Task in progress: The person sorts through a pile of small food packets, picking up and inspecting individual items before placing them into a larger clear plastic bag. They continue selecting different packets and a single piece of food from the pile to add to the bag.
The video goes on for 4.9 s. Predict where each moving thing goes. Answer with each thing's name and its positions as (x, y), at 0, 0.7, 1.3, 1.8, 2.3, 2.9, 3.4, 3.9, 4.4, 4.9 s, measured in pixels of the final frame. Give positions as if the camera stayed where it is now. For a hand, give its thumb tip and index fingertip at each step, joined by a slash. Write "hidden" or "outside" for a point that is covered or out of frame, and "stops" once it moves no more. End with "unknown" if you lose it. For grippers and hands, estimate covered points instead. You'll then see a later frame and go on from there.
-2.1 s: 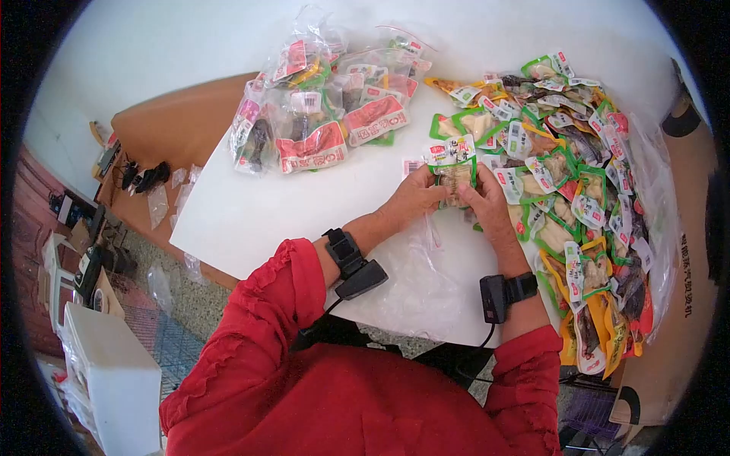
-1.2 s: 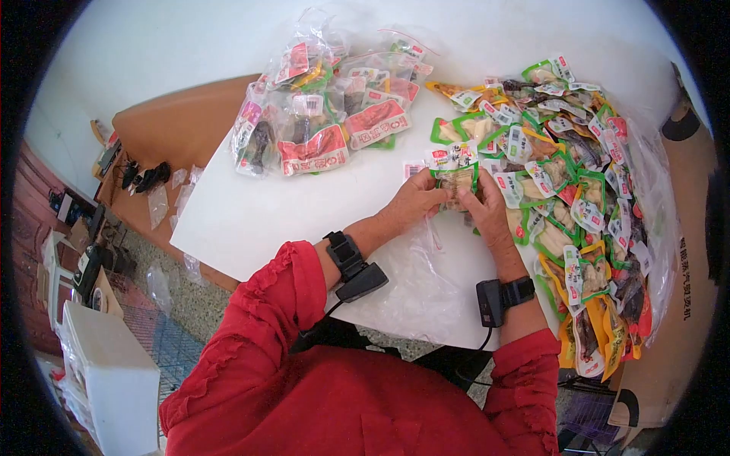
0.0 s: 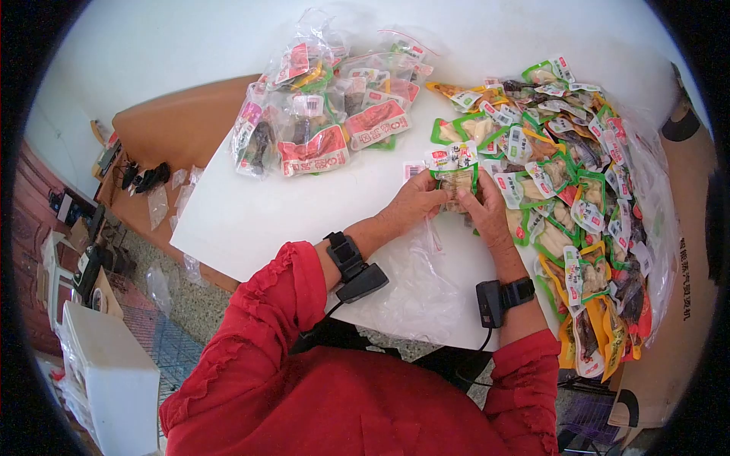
green packet of round pale food: (453, 178) (450, 180) (467, 173) (455, 197) (455, 199) (454, 196) (453, 196) (454, 197) (456, 203) (456, 204)
left hand: (450, 193)/(453, 184) (450, 182)/(446, 176) (442, 174)/(442, 168) (445, 176)/(450, 185) (444, 175)/(447, 187) (442, 174)/(448, 183) (441, 173)/(446, 185) (444, 176)/(449, 183) (447, 180)/(453, 181) (448, 180)/(455, 183)
right hand: (461, 192)/(466, 184) (464, 185)/(467, 168) (478, 177)/(466, 171) (465, 185)/(458, 173) (474, 179)/(468, 179) (471, 181)/(468, 177) (470, 181)/(467, 179) (469, 183)/(467, 179) (477, 176)/(468, 179) (483, 175)/(470, 176)

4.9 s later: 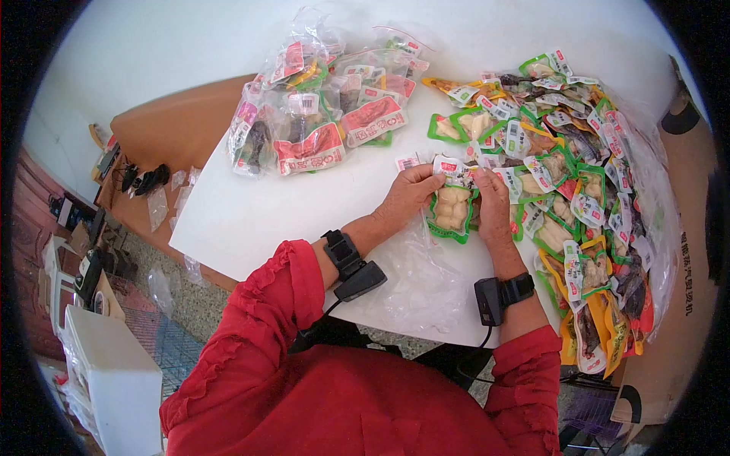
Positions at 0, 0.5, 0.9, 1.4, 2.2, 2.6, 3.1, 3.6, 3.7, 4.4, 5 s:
green packet of round pale food: (453, 199) (453, 200) (462, 199) (465, 197) (460, 192) (461, 192) (461, 192) (461, 192) (461, 191) (462, 194) (465, 180)
left hand: (445, 176)/(452, 179) (442, 170)/(446, 184) (450, 182)/(453, 188) (456, 198)/(456, 197) (451, 187)/(455, 187) (452, 187)/(458, 187) (452, 189)/(460, 186) (451, 188)/(460, 186) (451, 189)/(460, 186) (456, 195)/(463, 185) (431, 197)/(435, 186)
right hand: (480, 170)/(467, 171) (479, 171)/(466, 173) (493, 169)/(481, 170) (499, 168)/(486, 167) (492, 169)/(483, 166) (495, 168)/(482, 169) (496, 167)/(482, 167) (496, 168)/(482, 170) (492, 169)/(483, 167) (492, 168)/(480, 169) (496, 167)/(488, 174)

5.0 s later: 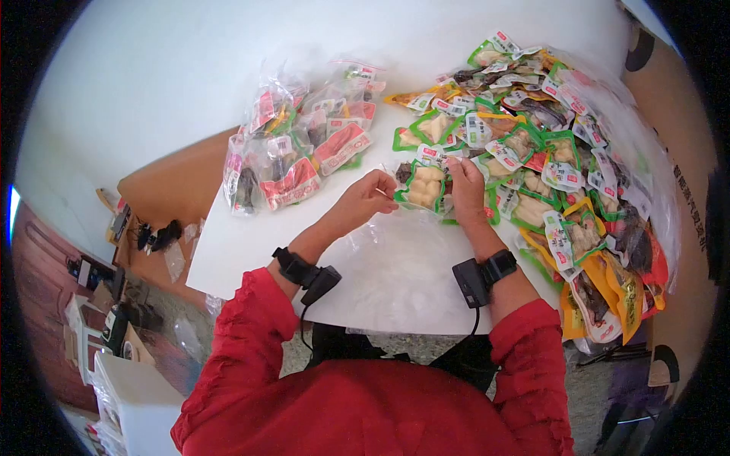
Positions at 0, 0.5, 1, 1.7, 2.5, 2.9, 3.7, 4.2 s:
green packet of round pale food: (425, 180) (432, 165) (423, 179) (418, 262) (390, 270) stops
clear plastic bag: (394, 264) (399, 252) (398, 270) (396, 270) (401, 249) (401, 260) (404, 276) (404, 276)
green packet of pale strips: hidden hidden (481, 188) (481, 188) (478, 184) (476, 182) (422, 199) (417, 197)
left hand: (391, 202)/(394, 191) (402, 207)/(402, 198) (409, 210)/(397, 203) (395, 195)/(382, 193) (401, 181)/(409, 176) (404, 187)/(411, 189) (416, 195)/(427, 186) (413, 194)/(421, 183)
right hand: (453, 160)/(448, 168) (461, 155)/(453, 157) (443, 167)/(436, 165) (408, 221)/(402, 230) (446, 171)/(445, 160) (494, 193)/(485, 169) (433, 167)/(427, 168) (421, 180)/(417, 166)

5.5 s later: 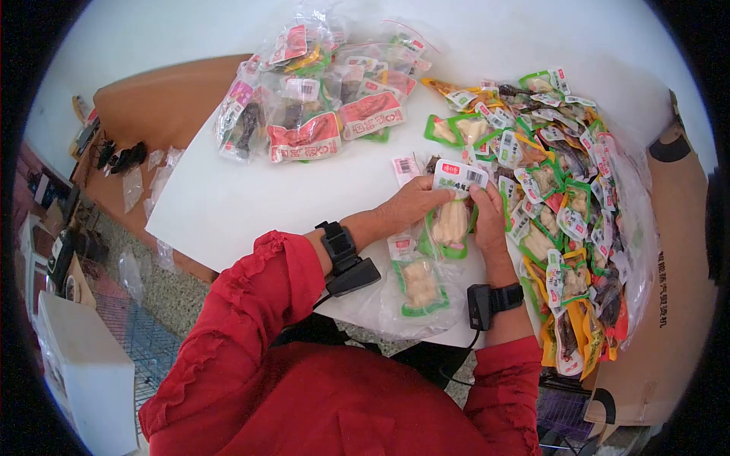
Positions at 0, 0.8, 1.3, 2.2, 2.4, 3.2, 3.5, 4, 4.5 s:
right hand: (475, 185)/(466, 175) (470, 189)/(464, 176) (465, 192)/(462, 175) stops

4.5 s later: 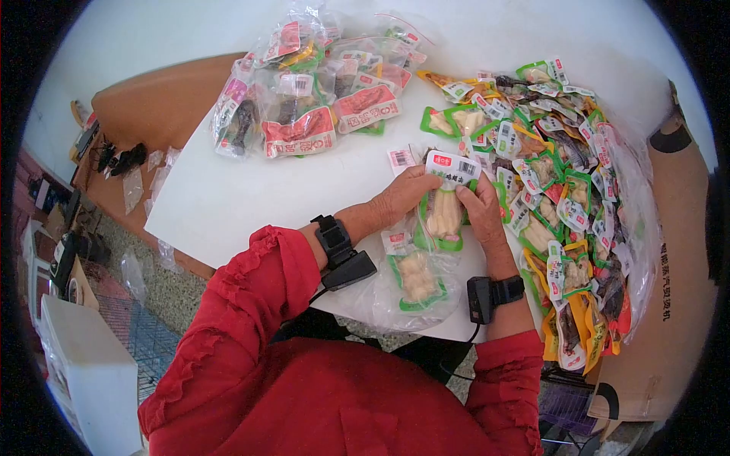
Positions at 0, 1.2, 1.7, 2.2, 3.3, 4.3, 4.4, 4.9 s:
green packet of pale strips: (447, 202) (446, 201) (457, 195) (446, 173) (455, 177) (454, 192) stops
left hand: (442, 181)/(451, 183) (442, 189)/(452, 180) (444, 186)/(450, 187) (441, 173)/(448, 168) (440, 166)/(444, 165) (440, 163)/(438, 185) stops
right hand: (460, 188)/(455, 169) (459, 190)/(455, 169) (470, 180)/(467, 162) (455, 183)/(462, 159) (469, 181)/(456, 172) (483, 169)/(472, 170) stops

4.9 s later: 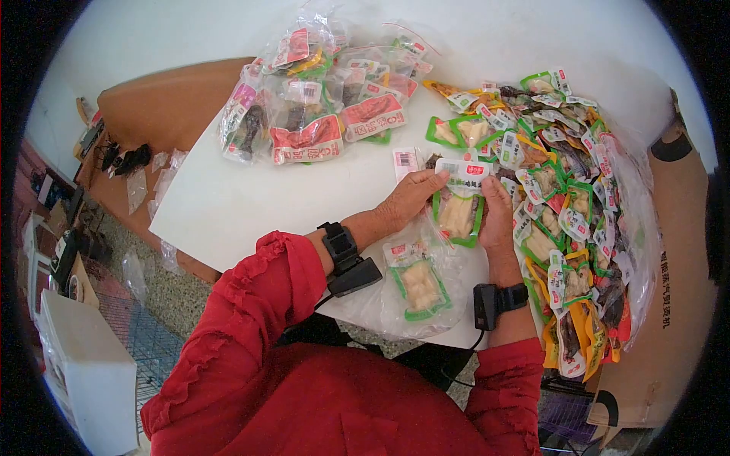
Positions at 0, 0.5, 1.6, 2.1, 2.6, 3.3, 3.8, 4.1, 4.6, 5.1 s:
left hand: (444, 175)/(447, 195) (446, 173)/(450, 192) (451, 192)/(453, 197) (452, 193)/(458, 194) (450, 194)/(456, 194) stops

